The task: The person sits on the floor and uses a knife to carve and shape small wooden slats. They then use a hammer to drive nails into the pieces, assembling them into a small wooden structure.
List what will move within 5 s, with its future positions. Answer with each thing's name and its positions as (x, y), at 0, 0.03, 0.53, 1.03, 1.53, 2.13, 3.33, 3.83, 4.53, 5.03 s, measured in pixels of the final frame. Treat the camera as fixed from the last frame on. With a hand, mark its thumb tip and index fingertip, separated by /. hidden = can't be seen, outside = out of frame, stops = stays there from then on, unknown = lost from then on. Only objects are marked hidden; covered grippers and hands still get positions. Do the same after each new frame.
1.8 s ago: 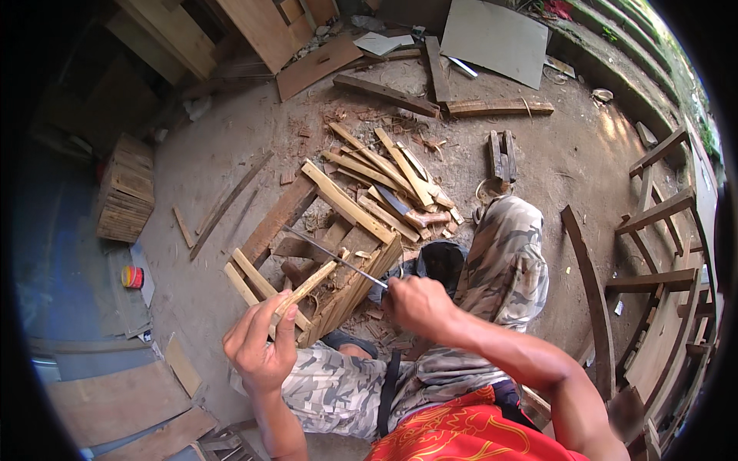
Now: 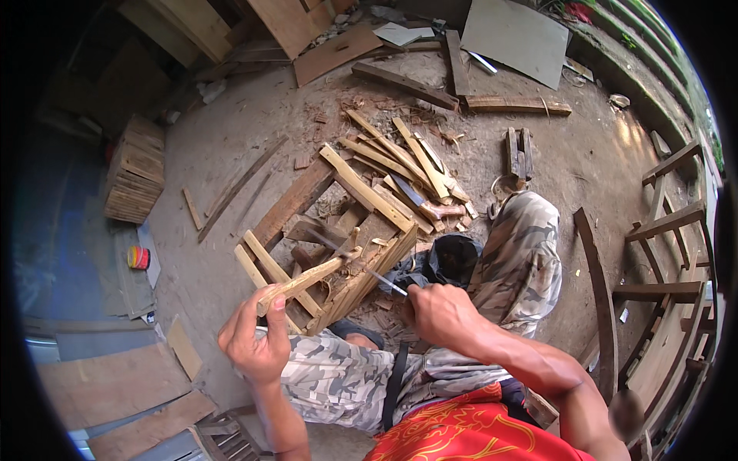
long knife with wooden handle: (376, 275) (367, 284) (387, 260) (355, 286) (352, 257) (340, 257) (342, 262) (338, 244) (343, 244) (337, 261)
pale carved wooden slat: (307, 279) (308, 278) (312, 280) (315, 282) (322, 284) (321, 281) (312, 272) (292, 265) (305, 269) (317, 278)
right hand: (407, 305)/(421, 306) (403, 310)/(416, 309) (414, 301)/(426, 300) (391, 314)/(401, 311) (377, 295)/(389, 295) (366, 292)/(379, 294) (374, 293)/(386, 295) (373, 289)/(385, 290) (371, 282)/(384, 288) (366, 294)/(377, 296)

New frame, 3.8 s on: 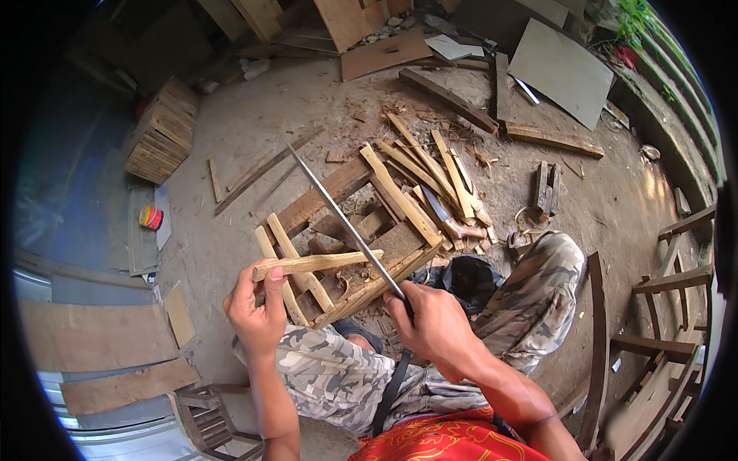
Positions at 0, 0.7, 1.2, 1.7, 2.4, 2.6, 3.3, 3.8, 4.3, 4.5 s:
long knife with wooden handle: (367, 250) (373, 251) (364, 267) (355, 258) (369, 243) (366, 241) (364, 241) (358, 246) (410, 267) (399, 267)
pale carved wooden slat: (318, 263) (334, 270) (344, 281) (348, 269) (355, 253) (358, 245) (364, 242) (364, 252) (358, 269) (355, 270)
left hand: (276, 268)/(273, 263) (315, 280)/(304, 271) (320, 303)/(310, 291) (321, 288)/(313, 279) (333, 264)/(325, 252) (334, 258)/(326, 246) (343, 256)/(335, 243) (340, 264)/(335, 252) (332, 292)/(325, 279) (331, 288)/(322, 275)
right hand: (395, 302)/(405, 304) (395, 295)/(404, 302) (388, 305)/(397, 309) (392, 297)/(402, 305) (397, 289)/(408, 294) (398, 285)/(410, 290) (401, 282)/(413, 286) (403, 288)/(415, 296) (420, 296)/(428, 307) (420, 302)/(428, 309)

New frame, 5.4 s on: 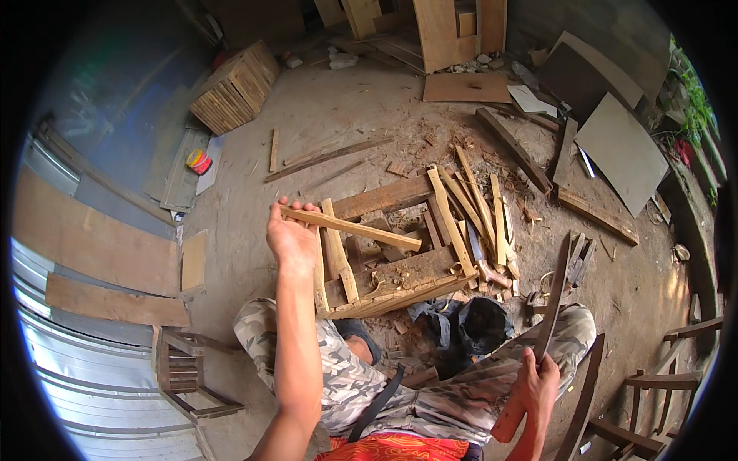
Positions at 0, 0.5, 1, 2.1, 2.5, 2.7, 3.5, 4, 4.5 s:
long knife with wooden handle: (543, 339) (477, 249) (529, 258) (528, 279) (529, 279) (528, 279) (518, 291) (509, 292) (522, 280)
pale carved wooden slat: (351, 228) (351, 257) (389, 255) (438, 224) stops
left hand: (272, 204)/(287, 197) (291, 208)/(311, 187) (355, 188)/(372, 187) (441, 214)/(427, 223) (436, 216)/(438, 219) (438, 216)/(441, 217) (446, 226)/(444, 224) (447, 226)/(445, 228) (448, 235)/(425, 252)
right hand: (526, 351)/(525, 359) (458, 266)/(476, 267) (505, 288)/(515, 289) (507, 295)/(512, 301) (506, 297)/(512, 305) (506, 297)/(511, 305) (499, 300)/(505, 308) (492, 302)/(498, 310) (503, 286)/(507, 294)

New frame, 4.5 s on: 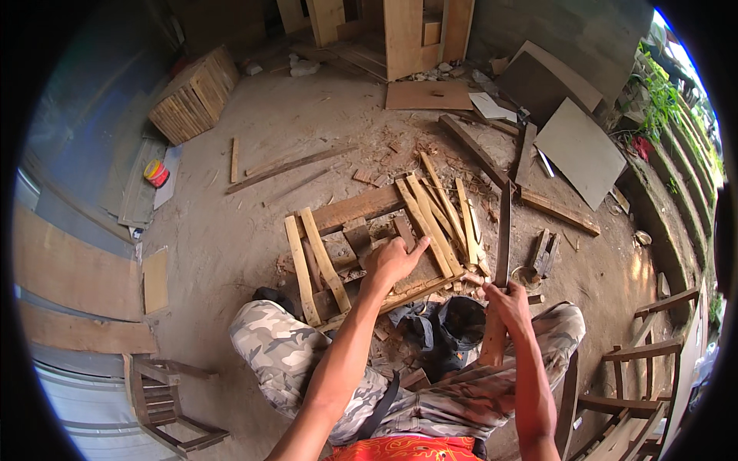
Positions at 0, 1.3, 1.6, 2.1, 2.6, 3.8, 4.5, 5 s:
long knife with wooden handle: (502, 277) (485, 248) (482, 250) (478, 251) (479, 257) (472, 267) (459, 278) (460, 280)
pale carved wooden slat: (424, 227) (424, 227) (424, 227) (424, 227) (424, 227) (424, 227) (419, 247) (418, 251)
pale wooden slat: (324, 260) (313, 268) stops
left hand: (429, 239)/(404, 258) (314, 252)/(291, 231) (314, 250)/(289, 231) (408, 258)/(387, 249) (398, 295)/(356, 272) (394, 310)/(377, 264) (423, 247)/(390, 233) (420, 241)/(396, 224)
right hand: (485, 284)/(488, 291) (472, 251)/(471, 261) (470, 252)/(468, 262) (459, 260)/(464, 266) (463, 261)/(466, 271) (461, 261)/(462, 276) (446, 279)/(448, 295) (444, 294)/(448, 301)

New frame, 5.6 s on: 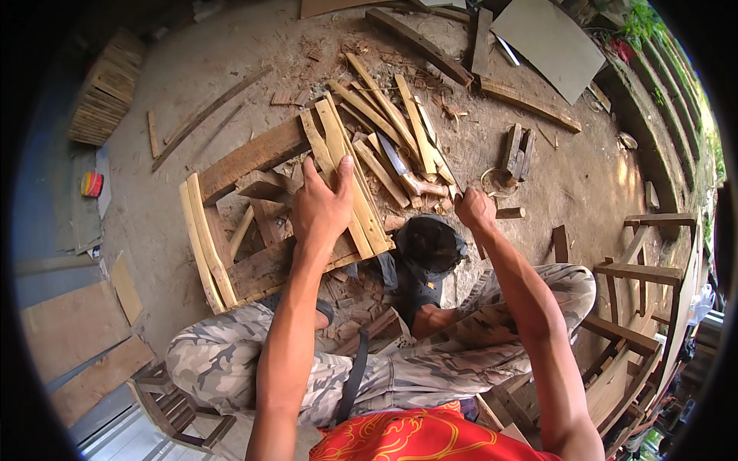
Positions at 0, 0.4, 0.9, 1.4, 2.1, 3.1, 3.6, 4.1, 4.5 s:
long knife with wooden handle: (458, 194) (469, 221) (462, 222) stops
claw hammer: (503, 213) (503, 213) (501, 217) (495, 229) (465, 222) (477, 217) (471, 223) (471, 223) (462, 228)
small metal nail: hidden hidden hidden hidden hidden hidden (421, 238) (423, 253) hidden
left hand: (348, 159)/(303, 160) (321, 200)/(299, 237) (317, 183)/(299, 214) (430, 271)/(428, 265) (414, 250)/(411, 250) (413, 246)/(411, 244) (419, 240)/(420, 243) (422, 249)/(422, 250) (415, 242)/(413, 231)
right hand: (457, 196)/(467, 200) (467, 231)/(475, 230) (490, 221)/(497, 213) (477, 234)/(478, 241) (440, 250)/(444, 247) (443, 242)/(446, 242) (432, 243)/(434, 237) (429, 244)/(435, 240) (434, 251)/(436, 247)

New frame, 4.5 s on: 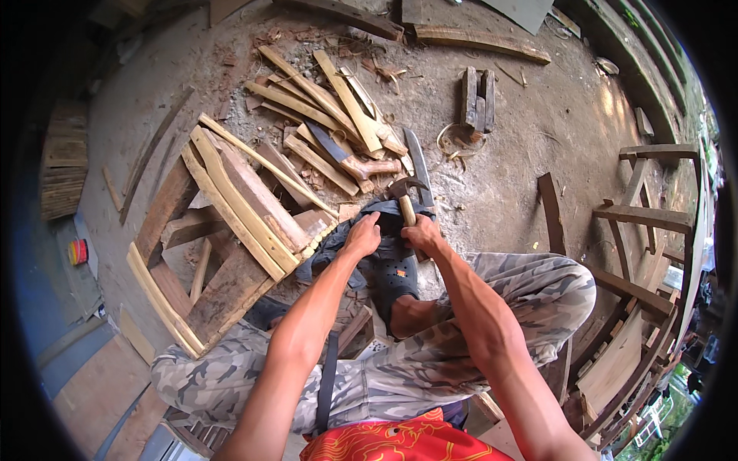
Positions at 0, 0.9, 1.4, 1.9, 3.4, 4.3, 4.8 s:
pale carved wooden slat: (229, 216) (229, 216) (229, 216) (229, 216) (244, 198) (239, 203) (230, 208)
claw hammer: (408, 213) (420, 196) (422, 198) (407, 196) (334, 216) stops
black plastic bag: (378, 225) (388, 204) (390, 204) (318, 278) stops
left hand: (378, 226)/(375, 213) (379, 221)/(378, 202) (380, 219)/(376, 215) (384, 220)/(381, 216) (238, 190)/(241, 189) (241, 192)/(246, 188) (253, 236)/(251, 229)
right hand: (402, 230)/(405, 225) (408, 210)/(414, 203) (409, 211)/(415, 205) (390, 211)/(398, 207) (301, 258)/(319, 215) stops

